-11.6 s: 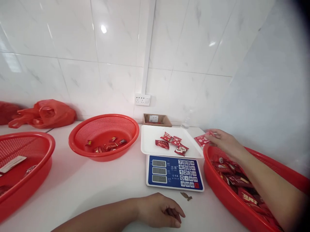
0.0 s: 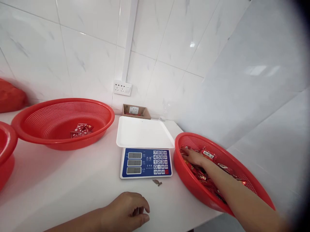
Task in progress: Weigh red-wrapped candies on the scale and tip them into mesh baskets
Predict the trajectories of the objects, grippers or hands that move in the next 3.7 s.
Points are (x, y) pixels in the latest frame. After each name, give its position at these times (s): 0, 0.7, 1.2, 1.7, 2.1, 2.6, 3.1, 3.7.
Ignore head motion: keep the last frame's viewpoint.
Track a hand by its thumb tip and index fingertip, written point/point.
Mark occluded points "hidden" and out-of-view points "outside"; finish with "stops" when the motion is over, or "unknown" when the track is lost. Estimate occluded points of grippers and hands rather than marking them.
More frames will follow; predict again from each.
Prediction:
gold-edged red candy packet: hidden (192, 145) (165, 133) (136, 137) (136, 137) (133, 139) (143, 141) (143, 142)
plain red candy packet: hidden (195, 138) (169, 127) (154, 131) (149, 136) (147, 136) (144, 135) (147, 138)
right hand: (180, 155)/(181, 150) (193, 142)/(192, 139) (166, 132)/(165, 129) (152, 132)/(156, 139) (149, 138)/(149, 132) (134, 143)/(132, 138) (146, 141)/(145, 142) (144, 139)/(144, 135)

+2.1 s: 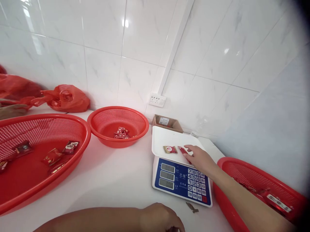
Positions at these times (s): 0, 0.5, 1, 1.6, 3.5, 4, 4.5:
gold-edged red candy packet: (170, 150) (168, 149) (177, 154) (178, 156) (178, 149) stops
right hand: (185, 153)/(183, 146) (170, 154)/(166, 148) (182, 155)/(180, 156) (179, 152)/(178, 148) unknown

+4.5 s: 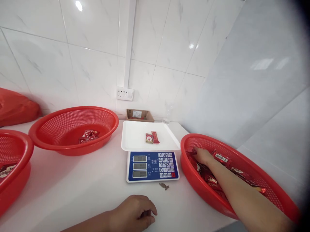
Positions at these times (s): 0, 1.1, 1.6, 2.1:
red candy packet with white circle: (193, 152) (177, 133) (161, 139) hidden
right hand: (192, 154)/(192, 152) (176, 131)/(175, 133) (161, 137)/(161, 135) (145, 142)/(147, 134)

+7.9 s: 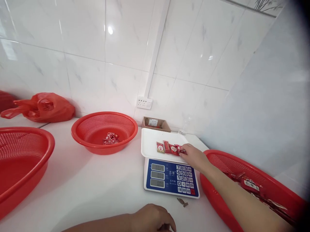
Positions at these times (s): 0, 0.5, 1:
red and white patterned candy packet: (181, 150) (178, 148) (175, 146)
right hand: (181, 152)/(181, 152) (168, 146)/(170, 139) (155, 147)/(156, 141)

